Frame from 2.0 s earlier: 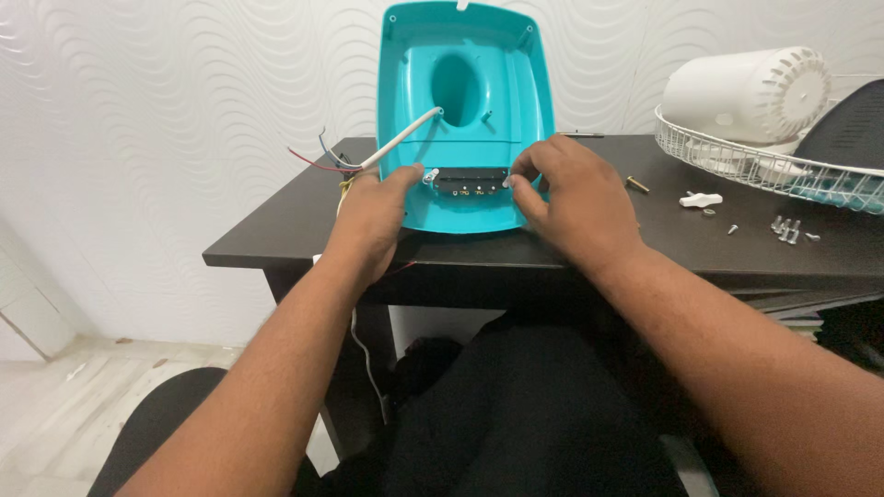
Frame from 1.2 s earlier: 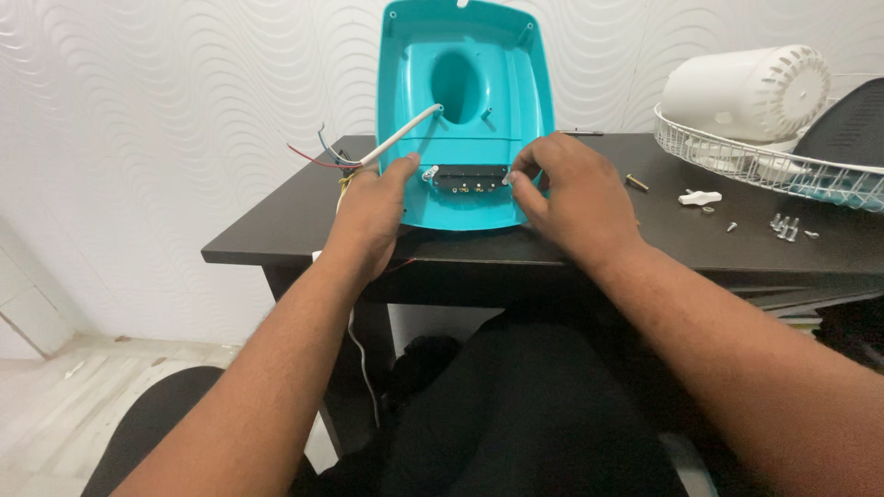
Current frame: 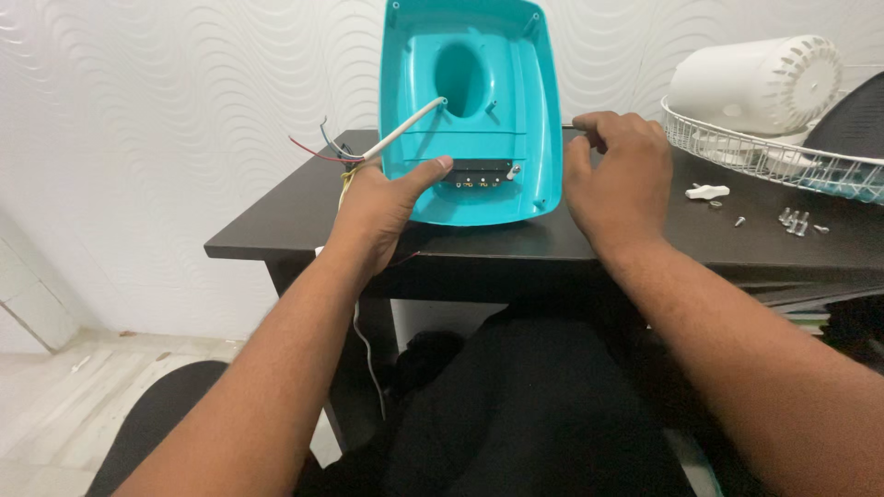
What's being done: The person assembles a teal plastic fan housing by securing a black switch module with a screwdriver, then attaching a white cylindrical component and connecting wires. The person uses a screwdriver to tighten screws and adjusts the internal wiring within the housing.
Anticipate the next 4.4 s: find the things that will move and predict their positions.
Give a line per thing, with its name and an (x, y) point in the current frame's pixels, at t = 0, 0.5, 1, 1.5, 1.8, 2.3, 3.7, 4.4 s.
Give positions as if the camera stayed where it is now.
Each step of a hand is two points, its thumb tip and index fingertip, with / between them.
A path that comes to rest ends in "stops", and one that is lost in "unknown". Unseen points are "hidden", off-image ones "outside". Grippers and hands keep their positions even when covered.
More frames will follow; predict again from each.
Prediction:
yellow-handled screwdriver: hidden hidden hidden hidden hidden hidden (590, 202) (636, 167)
left hand: (447, 164)/(401, 155) (445, 166)/(412, 153) (441, 168)/(413, 163) (437, 162)/(427, 156) (431, 156)/(416, 149) (447, 165)/(424, 145) (463, 189)/(427, 154) (477, 177)/(437, 175)
right hand: (581, 141)/(579, 132) (573, 147)/(573, 134) (569, 154)/(571, 137) (570, 155)/(573, 135) (527, 171)/(545, 136) (512, 186)/(521, 163) (605, 201)/(613, 202) (645, 161)/(652, 164)

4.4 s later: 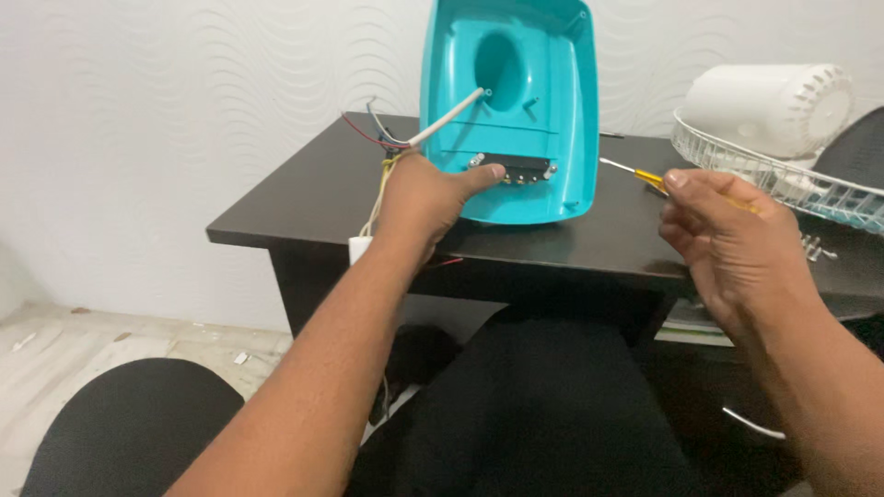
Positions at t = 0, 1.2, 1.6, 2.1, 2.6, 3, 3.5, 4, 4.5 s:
yellow-handled screwdriver: (663, 184) (627, 198) (633, 200) (635, 204) (632, 204) (631, 206) (623, 182) (622, 181) (623, 173)
left hand: (498, 180)/(452, 175) (489, 185)/(437, 162) (491, 185)/(436, 162) (491, 189)/(438, 166) (491, 189)/(441, 181) (494, 189)/(434, 177) (491, 186)/(415, 151) (489, 189)/(414, 153) (491, 185)/(425, 163)
right hand: (674, 179)/(678, 182) (639, 191)/(623, 197) (646, 186)/(627, 201) (636, 200)/(628, 194) (631, 207)/(624, 199) (616, 205)/(626, 201) (613, 178)/(640, 187) (621, 185)/(642, 168) (613, 181)/(638, 170)

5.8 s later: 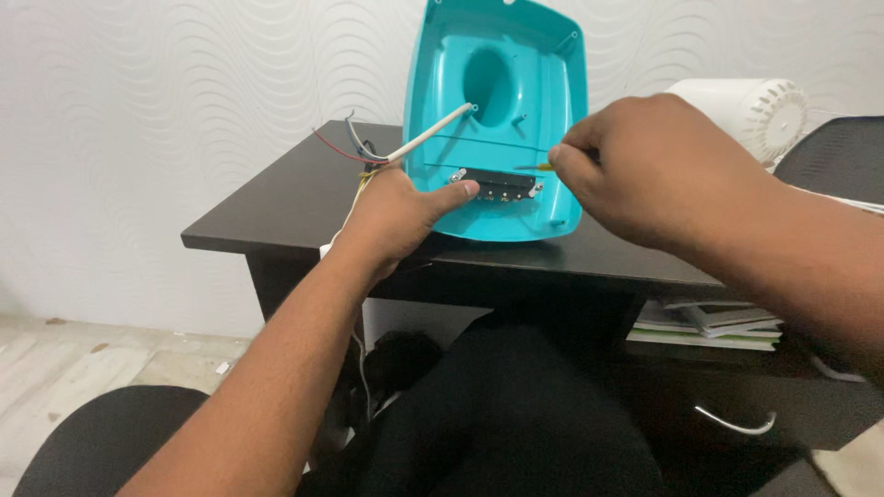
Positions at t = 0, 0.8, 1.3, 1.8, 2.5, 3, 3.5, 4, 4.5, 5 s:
yellow-handled screwdriver: (548, 167) (501, 177) (491, 177) (483, 177) (481, 172) (483, 165) (493, 162) (491, 171) (470, 180) (465, 182)
left hand: (472, 196)/(424, 191) (473, 200)/(425, 218) (473, 198)/(423, 217) (474, 195)/(421, 192) (472, 199)/(421, 205) (474, 199)/(418, 213) (473, 199)/(418, 217) (470, 201)/(421, 214) (471, 201)/(421, 215) (472, 201)/(418, 227)
right hand: (572, 163)/(588, 170) (491, 194)/(497, 168) (483, 182)/(504, 170) (488, 183)/(500, 168) (495, 151)/(514, 162) (488, 169)/(504, 156) (489, 176)/(492, 146) (485, 183)/(492, 160) (478, 182)/(486, 172) (506, 201)/(504, 189)

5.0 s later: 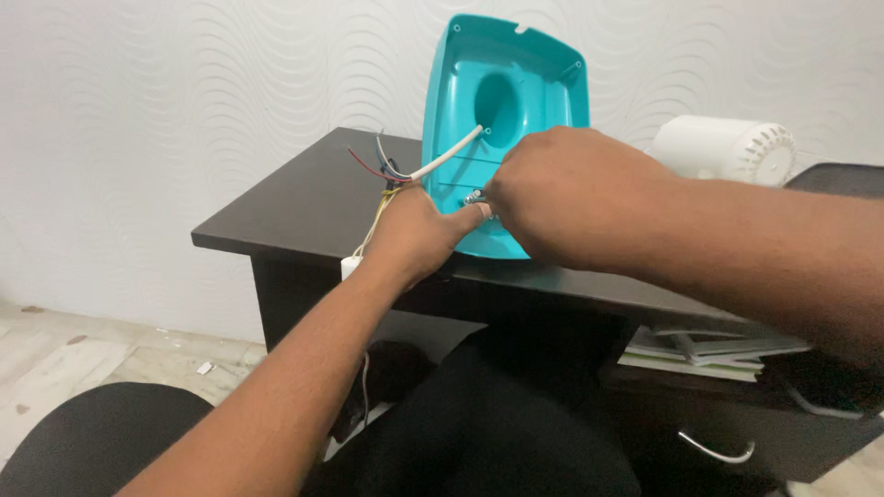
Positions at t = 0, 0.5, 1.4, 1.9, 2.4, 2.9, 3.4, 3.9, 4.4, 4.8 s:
teal plastic fan base housing: (504, 138) (497, 139) (498, 150) (492, 149) (490, 144) (490, 154) (495, 143) (499, 144) (494, 144) (492, 143)
yellow-handled screwdriver: (482, 199) (479, 199) (542, 186) (561, 199) (576, 209) hidden hidden hidden hidden hidden
left hand: (484, 217)/(429, 238) (478, 216)/(435, 237) (479, 217)/(421, 212) (468, 216)/(443, 197) (464, 209)/(443, 177) (462, 199)/(426, 171) (455, 179)/(445, 175) (452, 167)/(442, 172) (447, 153)/(445, 158) (442, 147)/(443, 160)
right hand: (521, 219)/(518, 208) (515, 221)/(520, 214) (527, 193)/(540, 205) (581, 177)/(559, 209) (536, 210)/(536, 207) (523, 220)/(523, 220) (551, 213)/(558, 202) (565, 225)/(553, 198) (554, 221)/(545, 199) (548, 221)/(548, 198)

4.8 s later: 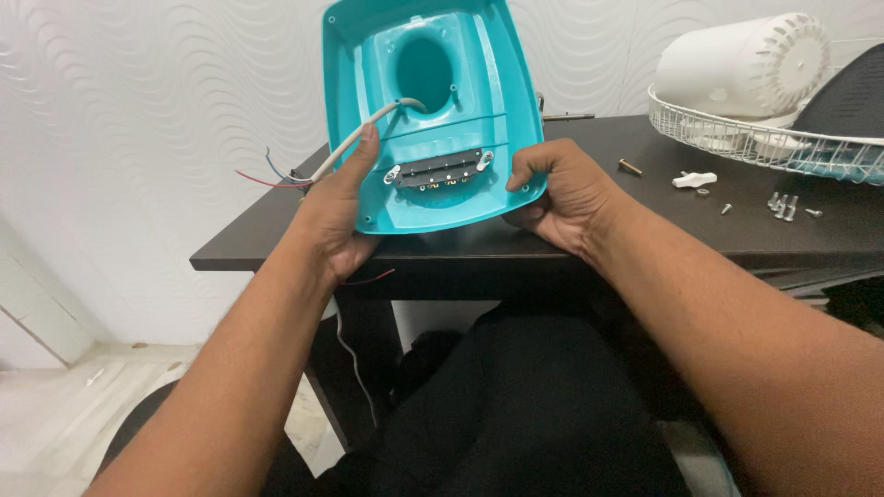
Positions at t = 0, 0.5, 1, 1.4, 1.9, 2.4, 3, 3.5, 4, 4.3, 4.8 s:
left hand: (373, 124)/(399, 137) (379, 130)/(398, 138) (378, 129)/(398, 138) (376, 128)/(400, 133) (379, 131)/(393, 139) (370, 124)/(395, 130) (378, 129)/(390, 143) (355, 118)/(395, 133) (373, 124)/(394, 138) stops
right hand: (512, 178)/(511, 153) (517, 180)/(518, 154) (519, 182)/(513, 154) (510, 176)/(496, 143) (518, 179)/(506, 158) (518, 184)/(496, 157) (520, 177)/(516, 152) (520, 190)/(500, 159) (513, 178)/(507, 150) (511, 178)/(490, 145) (516, 180)/(492, 151)

